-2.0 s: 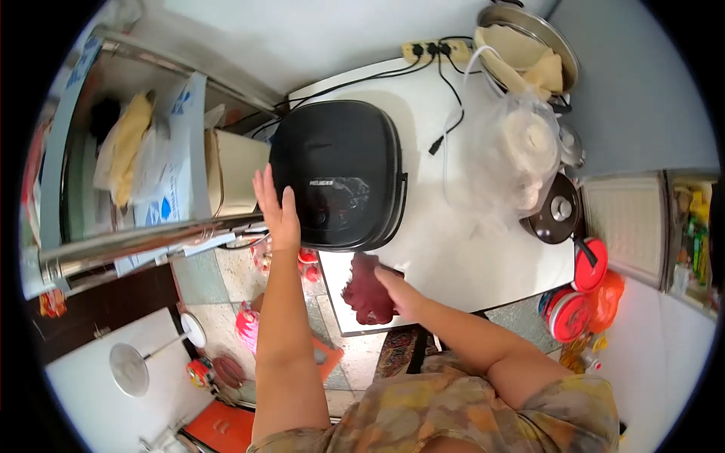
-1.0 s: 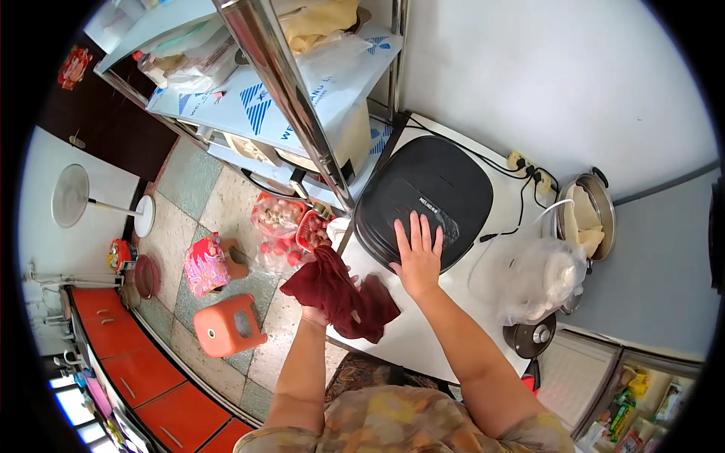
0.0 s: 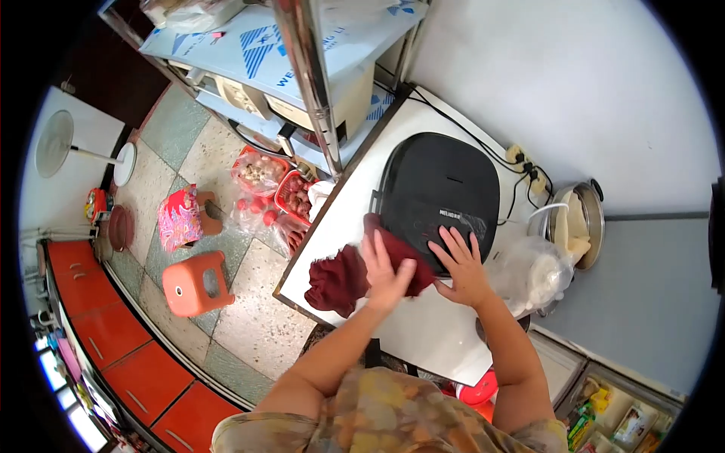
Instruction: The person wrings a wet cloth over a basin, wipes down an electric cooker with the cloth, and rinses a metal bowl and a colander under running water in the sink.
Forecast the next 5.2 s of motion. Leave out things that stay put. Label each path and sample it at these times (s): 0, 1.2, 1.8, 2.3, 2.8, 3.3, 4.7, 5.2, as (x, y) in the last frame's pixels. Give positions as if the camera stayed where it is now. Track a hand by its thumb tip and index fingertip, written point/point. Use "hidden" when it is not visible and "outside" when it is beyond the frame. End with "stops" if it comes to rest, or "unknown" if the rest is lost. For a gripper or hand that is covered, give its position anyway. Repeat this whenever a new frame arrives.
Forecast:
dark red wiping cloth: (397, 254) (390, 152) (386, 158) (383, 164) (382, 277) (366, 213) (369, 205) (374, 255)
left hand: (406, 258)/(376, 228) (416, 134)/(418, 147) (403, 139)/(408, 147) (402, 155)/(403, 154) (370, 253)/(379, 246) (360, 198)/(376, 197) (371, 194)/(377, 179) (381, 254)/(370, 234)
right hand: (443, 277)/(434, 245) (435, 239)/(445, 212) unknown

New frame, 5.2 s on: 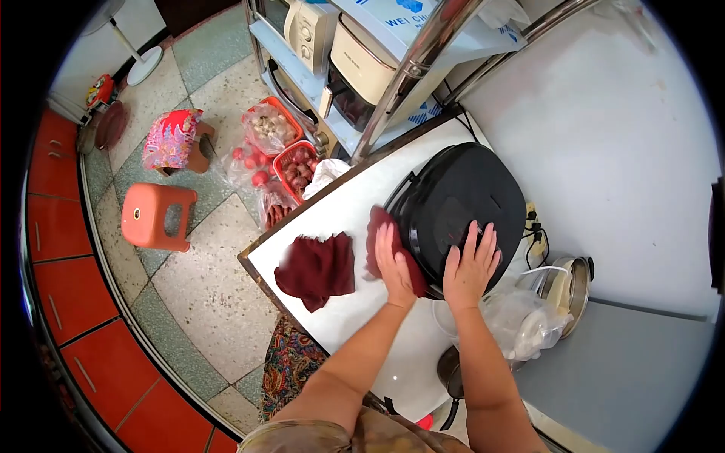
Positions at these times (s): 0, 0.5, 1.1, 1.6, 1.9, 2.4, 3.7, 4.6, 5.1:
dark red wiping cloth: (389, 249) (393, 208) (414, 292) (391, 338) (414, 362) (442, 325) (408, 299) (440, 310) (444, 306)
left hand: (399, 251)/(391, 226) (402, 196)/(410, 183) (412, 291)/(399, 273) (379, 309)/(400, 310) (431, 340)/(428, 334) (428, 281)/(481, 233) (409, 267)/(475, 228) (404, 274)/(477, 245) (420, 257)/(474, 239)
right hand: (456, 249)/(475, 224) (456, 245)/(476, 222) (457, 245)/(478, 223) (468, 293)/(487, 272) (426, 358)/(420, 339) (442, 335)/(445, 323) (417, 304)/(415, 299) (453, 318)/(451, 303) (446, 305)/(442, 293)

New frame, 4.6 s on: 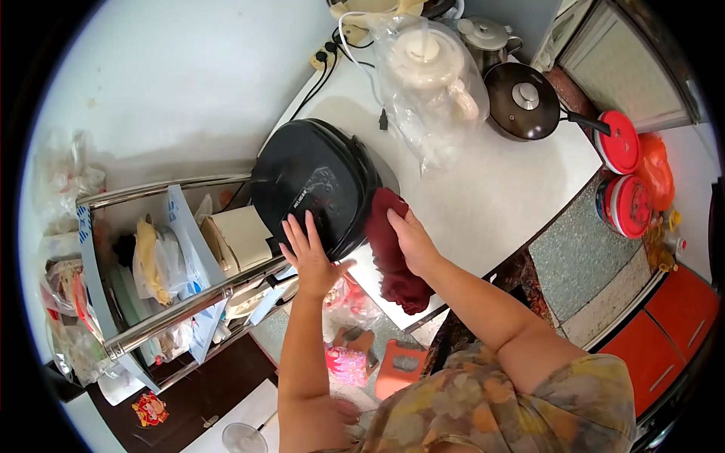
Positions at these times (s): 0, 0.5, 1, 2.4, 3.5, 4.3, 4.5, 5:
dark red wiping cloth: (385, 226) (403, 191) (372, 136) (387, 226) (401, 201) (345, 301) (351, 280) (333, 277)
black electric cooker carrying handle: (381, 229) (381, 229) (381, 229) (381, 229) (381, 229) (381, 229) (381, 229) (345, 215)
left hand: (354, 265)/(310, 213) (341, 250)/(312, 206) (341, 249)/(312, 202) (340, 249)/(312, 205) (339, 248)/(307, 208) (339, 249)/(307, 209) (336, 254)/(302, 215) (327, 281)/(330, 273)
right hand: (392, 210)/(384, 204) (393, 201)/(393, 190) (366, 139)/(369, 138) (381, 226)/(378, 221) (389, 203)/(388, 201) (328, 283)/(327, 281) (344, 282)/(341, 271) (320, 271)/(316, 261)

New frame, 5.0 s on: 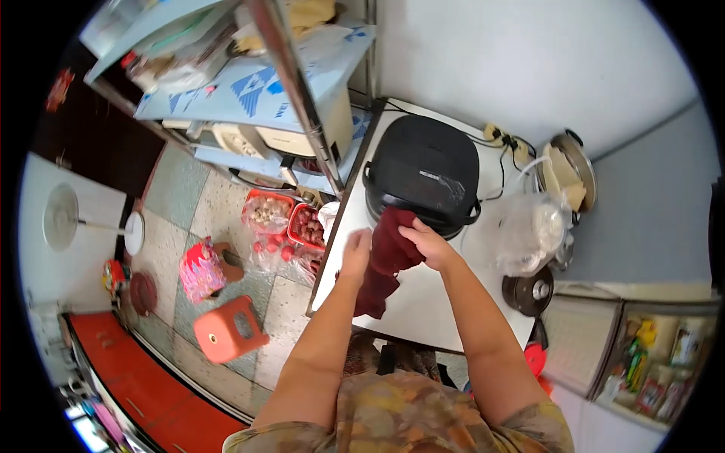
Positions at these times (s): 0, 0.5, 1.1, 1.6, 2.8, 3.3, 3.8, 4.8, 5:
dark red wiping cloth: (395, 240) (385, 250) (375, 227) (354, 184) (369, 220) (414, 249) (452, 248) (422, 280) (423, 279)
black electric cooker carrying handle: (417, 215) (410, 203) (423, 201) (424, 195) (425, 195) (427, 189) (425, 187) (416, 223) (424, 215)
left hand: (366, 231)/(367, 228) (359, 246)/(374, 240) (401, 236)/(379, 222) (350, 180)/(359, 184) (354, 210)/(368, 209) (395, 253)/(405, 239) (431, 253)/(438, 239) (408, 264)/(423, 261) (414, 262)/(427, 259)
right hand: (401, 228)/(394, 217) (399, 218)/(394, 215) (410, 217)/(412, 184) (409, 216)/(411, 183) (408, 217)/(411, 186) (408, 218)/(411, 185) (410, 218)/(412, 185) (435, 258)/(428, 233) (442, 255)/(434, 237)

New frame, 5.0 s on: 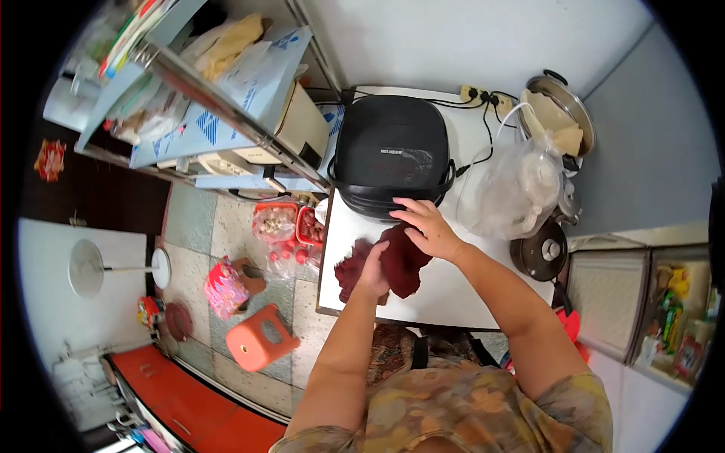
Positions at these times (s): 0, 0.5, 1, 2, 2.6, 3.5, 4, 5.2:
dark red wiping cloth: (402, 258) (400, 235) (438, 258) (446, 146) (438, 211) (432, 232) (371, 240) (415, 253)
black electric cooker carrying handle: (391, 194) (401, 200) (387, 188) (401, 195) (397, 197) (381, 196) (381, 197) (374, 207)
left hand: (388, 242)/(405, 237) (401, 212)/(410, 214) (394, 180)/(394, 208) (411, 208)/(394, 166) (408, 209)/(396, 167) (397, 202)/(389, 168) (398, 201)/(389, 167) (361, 223)/(359, 193)
right hand: (411, 230)/(396, 214) (417, 237)/(408, 210) (449, 252)/(442, 243) (449, 145)/(451, 140) (439, 211)/(445, 207) (435, 231)/(441, 216) (366, 245)/(378, 229) (423, 245)/(417, 237)

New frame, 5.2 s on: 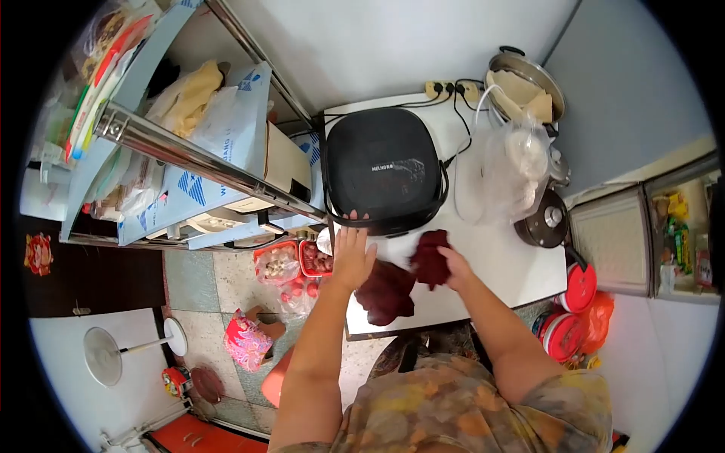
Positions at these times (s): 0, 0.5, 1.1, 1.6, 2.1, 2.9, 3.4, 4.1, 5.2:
dark red wiping cloth: (431, 258) (460, 267) (453, 248) (417, 242) (432, 225) (421, 211) (389, 149) (407, 222) (363, 240)
black electric cooker carrying handle: (385, 226) (377, 243) stops
left hand: (374, 246)/(364, 217) (379, 260)/(365, 235) (376, 268)/(361, 250) (367, 250)/(396, 242) (394, 238)/(395, 234) (386, 212)/(386, 208) (351, 288)/(353, 284) (340, 299)/(345, 298) (353, 291)/(356, 288)
right hand: (436, 248)/(428, 243) (466, 251)/(454, 251) (459, 229)/(448, 229) (442, 213)/(418, 221) (431, 228)/(429, 213) (433, 199)/(425, 183) (382, 146)/(382, 134) (405, 216)/(398, 219) (378, 243)/(363, 242)

